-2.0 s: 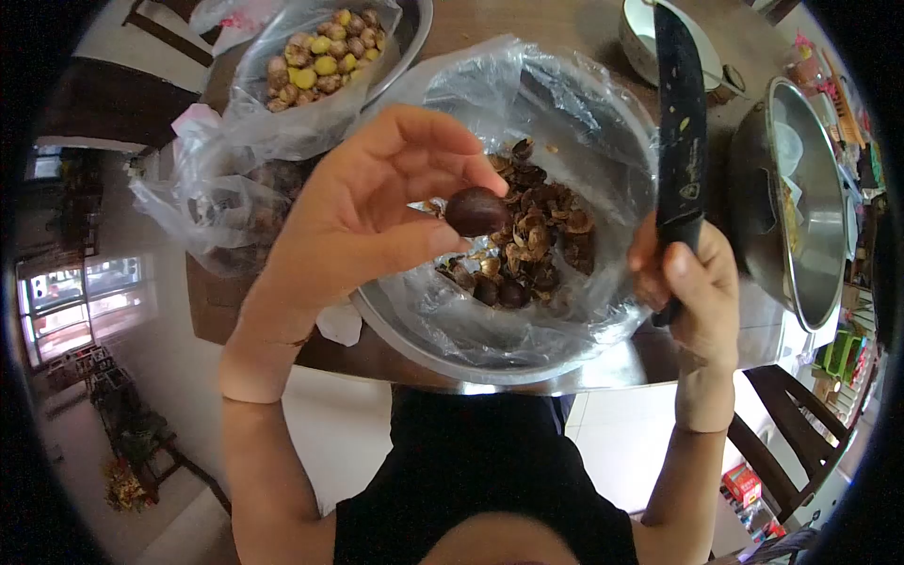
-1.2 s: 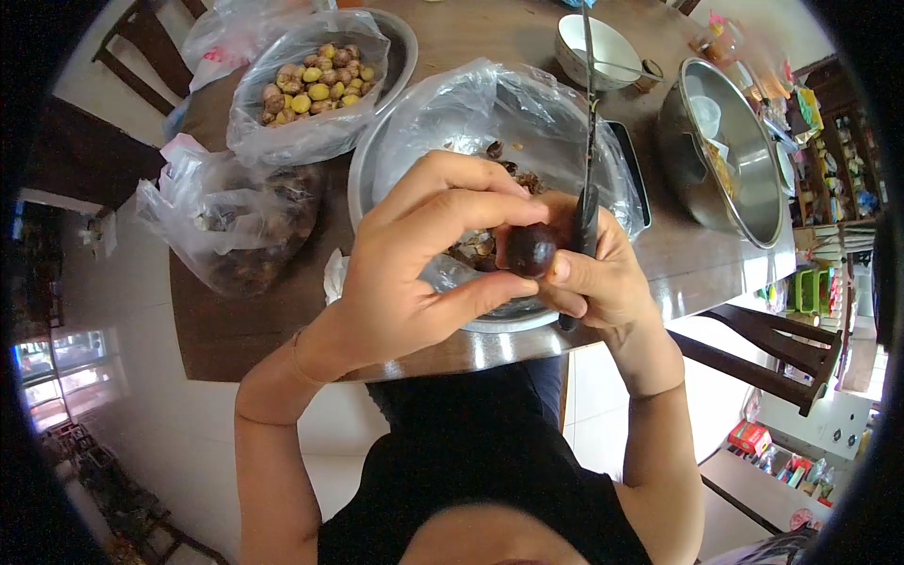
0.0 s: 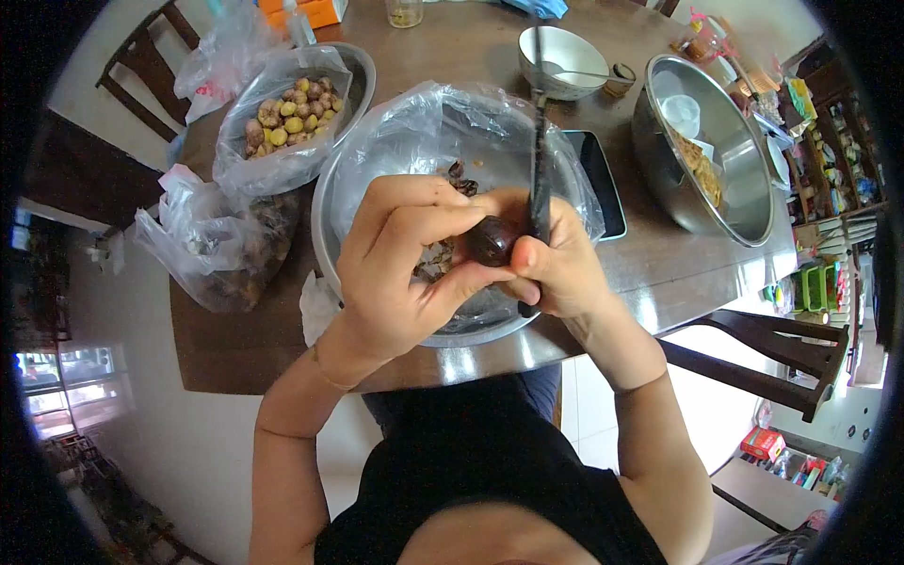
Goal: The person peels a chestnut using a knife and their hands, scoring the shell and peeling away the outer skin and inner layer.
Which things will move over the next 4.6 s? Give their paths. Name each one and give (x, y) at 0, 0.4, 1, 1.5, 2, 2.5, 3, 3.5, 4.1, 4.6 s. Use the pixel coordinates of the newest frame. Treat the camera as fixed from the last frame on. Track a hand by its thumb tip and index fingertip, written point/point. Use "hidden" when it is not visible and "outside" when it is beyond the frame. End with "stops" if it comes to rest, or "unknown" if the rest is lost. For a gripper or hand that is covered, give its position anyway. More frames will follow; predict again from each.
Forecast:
black kitchen knife: (540, 177) (511, 155) (532, 135) (523, 191) (520, 181) (504, 176) (540, 178) (509, 187) stops
chestnut: (492, 240) (488, 232) (471, 211) (379, 154) (383, 155) (369, 151) (349, 150) (362, 152) stops
left hand: (510, 276)/(473, 215) (488, 255)/(469, 204) (453, 217)/(452, 179) (384, 180)/(388, 131) (393, 185)/(382, 132) (386, 173)/(346, 139) (352, 175)/(321, 135) (369, 179)/(339, 131) (379, 180)/(348, 128) (386, 180)/(351, 134)
right hand: (524, 249)/(462, 229) (511, 203)/(464, 220) (508, 210)/(474, 180) (539, 213)/(562, 162) (539, 205)/(562, 158) (533, 205)/(547, 159) (574, 204)/(578, 166) (537, 216)/(553, 172) stops

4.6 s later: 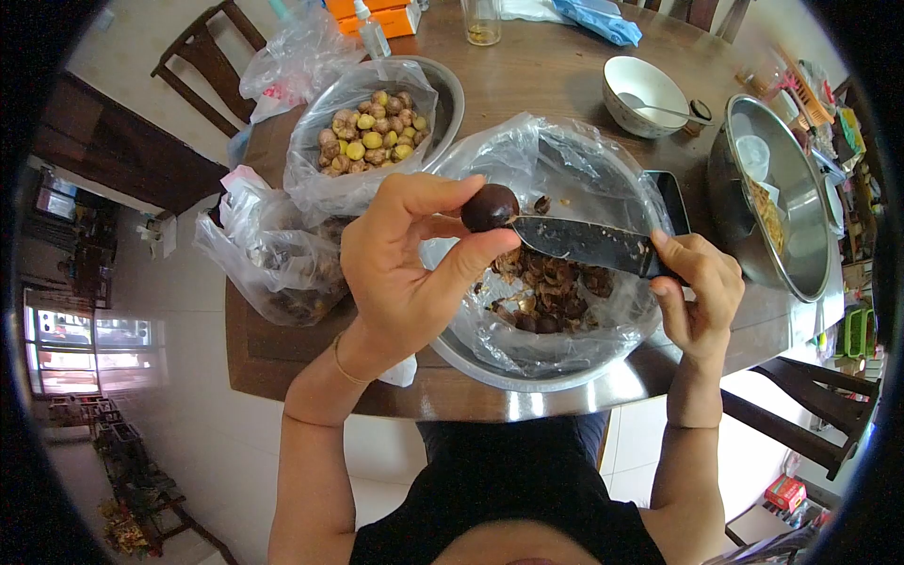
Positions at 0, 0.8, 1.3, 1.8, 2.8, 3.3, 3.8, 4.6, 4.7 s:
black kitchen knife: (616, 249) (611, 257) (611, 254) (606, 250) (578, 240) (571, 243) (573, 239) (688, 167) (677, 180)
chestnut: (490, 209) (484, 216) (481, 213) (478, 210) (469, 196) (458, 196) (466, 198) (491, 206) (531, 234)
left hand: (507, 238)/(475, 184) (499, 245)/(464, 187) (500, 243)/(463, 189) (493, 238)/(461, 184) (490, 225)/(446, 175) (478, 222)/(432, 180) (483, 226)/(446, 182) (499, 229)/(479, 181) (516, 244)/(524, 205)
right hand: (643, 282)/(657, 240) (639, 289)/(652, 244) (637, 288)/(654, 244) (635, 284)/(650, 247) (606, 286)/(623, 242) (596, 284)/(619, 240) (601, 280)/(619, 238) (702, 218)/(689, 194) (687, 225)/(672, 201)

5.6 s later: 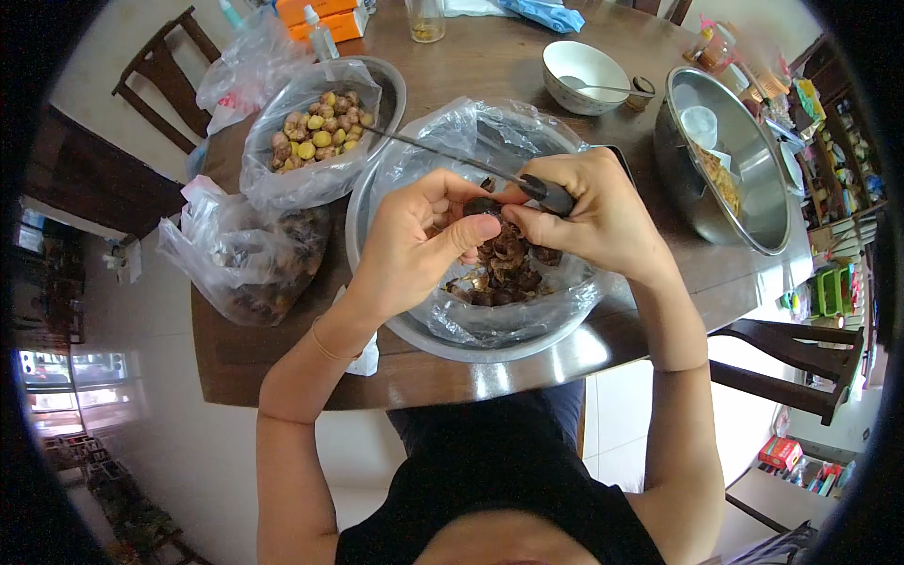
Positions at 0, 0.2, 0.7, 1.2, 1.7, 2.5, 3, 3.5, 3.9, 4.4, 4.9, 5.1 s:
black kitchen knife: (501, 175) (479, 178) (560, 106) (545, 97) (526, 125) (564, 105) (573, 103) (543, 119) (535, 124) (502, 147) (525, 135) (552, 123)
chestnut: (482, 210) (485, 209) (490, 216) (473, 201) (481, 204) (477, 212) (473, 189) (481, 210) (484, 216) (487, 231) (492, 237) (486, 211)
left hand: (497, 223)/(488, 204) (497, 224)/(490, 203) (490, 234)/(495, 184) (469, 216)/(468, 171) (501, 229)/(490, 190) (482, 222)/(482, 180) (481, 216)/(468, 155) (496, 242)/(488, 183) (493, 235)/(494, 189) (490, 239)/(498, 210) (497, 250)/(502, 211) (494, 240)/(500, 180)
right hand: (518, 210)/(531, 205) (514, 209)/(529, 199) (534, 187)/(524, 191) (514, 177)/(510, 149) (506, 212)/(521, 198) (520, 171)/(539, 166) (519, 184)/(506, 171) (514, 202)/(496, 190) (513, 219)/(491, 202) (504, 233)/(491, 214) (517, 227)/(499, 213) (532, 218)/(506, 204)

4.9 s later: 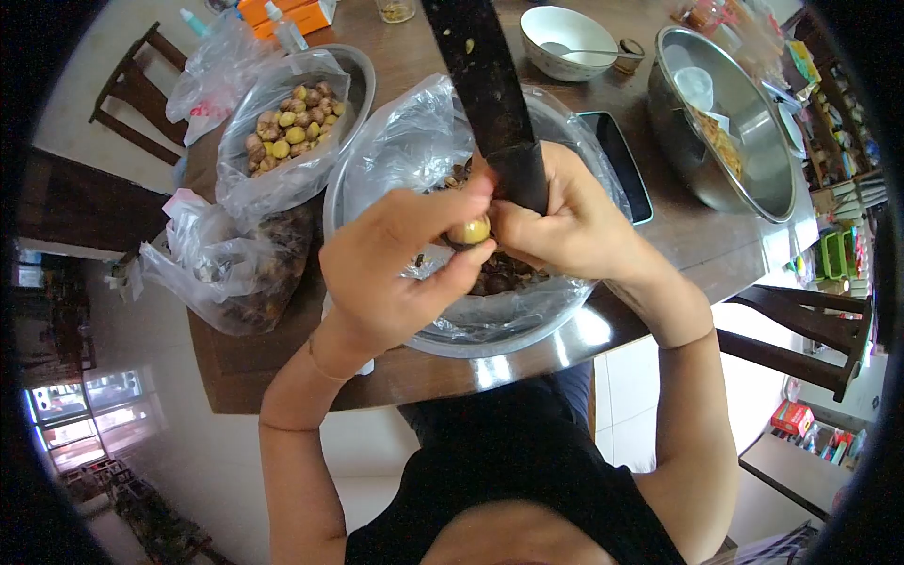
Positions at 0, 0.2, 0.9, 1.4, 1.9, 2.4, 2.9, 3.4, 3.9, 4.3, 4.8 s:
black kitchen knife: (496, 110) (525, 93) (519, 68) (476, 107) (472, 127) (459, 133) (472, 130) (497, 107) (499, 113) (512, 110) (492, 109)
chestnut: (468, 230) (454, 204) (434, 170) (457, 212) (453, 223) (467, 229) (467, 254) (445, 210) (456, 221) (450, 196) (446, 181)
left hand: (477, 242)/(475, 200) (466, 237)/(469, 165) (435, 194)/(445, 129) (479, 241)/(476, 185) (471, 253)/(464, 200) (474, 248)/(477, 208) (488, 261)/(488, 226) (469, 228)/(455, 175) (481, 233)/(471, 189) (423, 191)/(476, 166) (425, 182)/(462, 152)
right hand: (495, 217)/(473, 203) (511, 205)/(479, 192) (486, 151)/(486, 128) (466, 199)/(472, 225) (487, 227)/(474, 236) (495, 230)/(476, 235) (492, 240)/(464, 249) (472, 206)/(470, 224) (473, 221)/(465, 225) (494, 213)/(476, 221) (484, 186)/(477, 205)

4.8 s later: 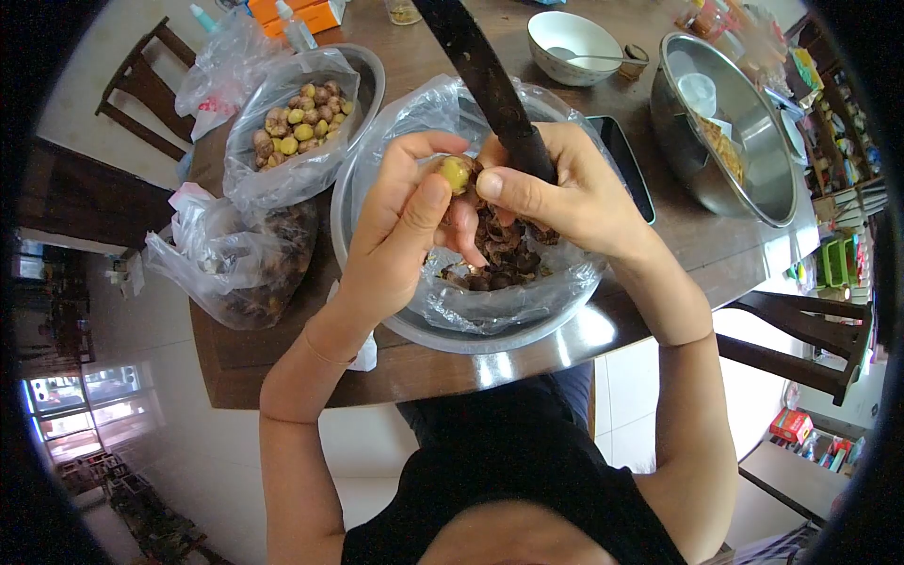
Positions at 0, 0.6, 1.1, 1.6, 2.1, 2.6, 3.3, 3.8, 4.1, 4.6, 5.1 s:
black kitchen knife: (501, 107) (450, 175) (525, 83) (512, 95) (502, 104) (529, 103) (499, 105) (519, 82) (506, 98) (547, 75) (541, 83)
chestnut: (456, 175) (448, 202) (462, 182) (460, 190) (457, 202) (466, 210) (483, 205) (488, 166) (485, 206) (472, 205) (454, 193)
left hand: (436, 175)/(471, 148) (463, 197)/(460, 166) (464, 200)/(466, 150) (442, 203)/(473, 140) (431, 211)/(474, 148) (434, 207)/(477, 176) (456, 223)/(467, 182) (451, 198)/(448, 160) (471, 235)/(491, 169) (471, 231)/(482, 167) (465, 225)/(440, 147)
right hand: (493, 180)/(485, 199) (487, 192)/(492, 162) (489, 169)/(482, 169) (487, 177)/(474, 183) (475, 191)/(461, 207) (460, 232)/(463, 205) (513, 194)/(474, 207) (506, 161)/(470, 152) (498, 200)/(476, 189) (507, 187)/(486, 164) (492, 205)/(493, 196)

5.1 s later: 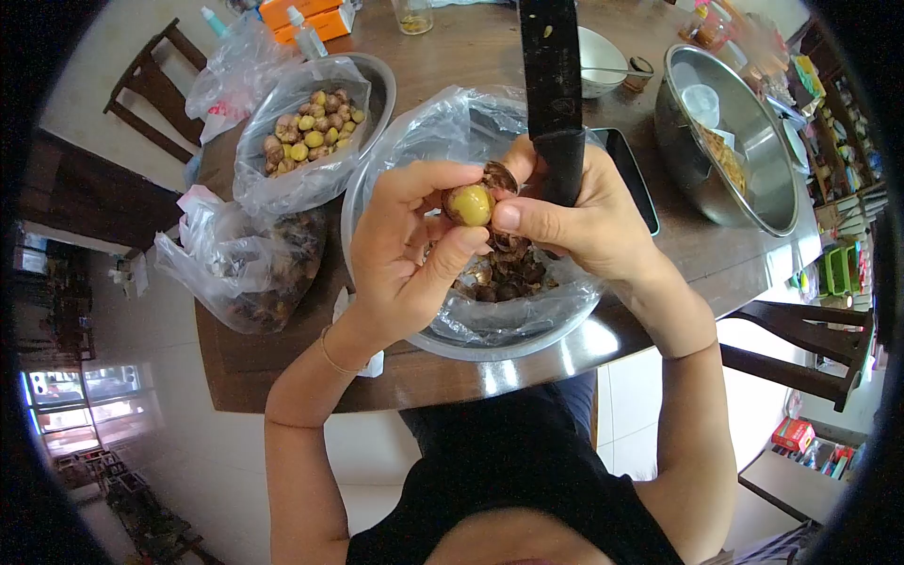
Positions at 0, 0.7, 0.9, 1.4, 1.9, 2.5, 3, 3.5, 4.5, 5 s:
black kitchen knife: (554, 99) (607, 96) (599, 95) (554, 104) (589, 93) (528, 107) (551, 103) (549, 99) (549, 100) (543, 103)
chestnut: (469, 203) (474, 197) (475, 199) (469, 200) (467, 195) (472, 191) (475, 201) (481, 193) (481, 186) (487, 186)
left hand: (478, 235)/(455, 159) (482, 220)/(471, 167) (481, 217)/(476, 168) (486, 218)/(467, 179) (465, 213)/(437, 168) (469, 213)/(455, 163) (482, 220)/(469, 168) (469, 211)/(476, 160) (474, 206)/(475, 153) (482, 213)/(481, 153)
right hand: (505, 215)/(506, 207) (510, 206)/(521, 186) (507, 212)/(510, 190) (502, 196)/(503, 187) (522, 185)/(529, 180) (488, 220)/(491, 182) (504, 195)/(510, 198) (503, 191)/(517, 194) (503, 189)/(516, 193) (512, 190)/(523, 187)

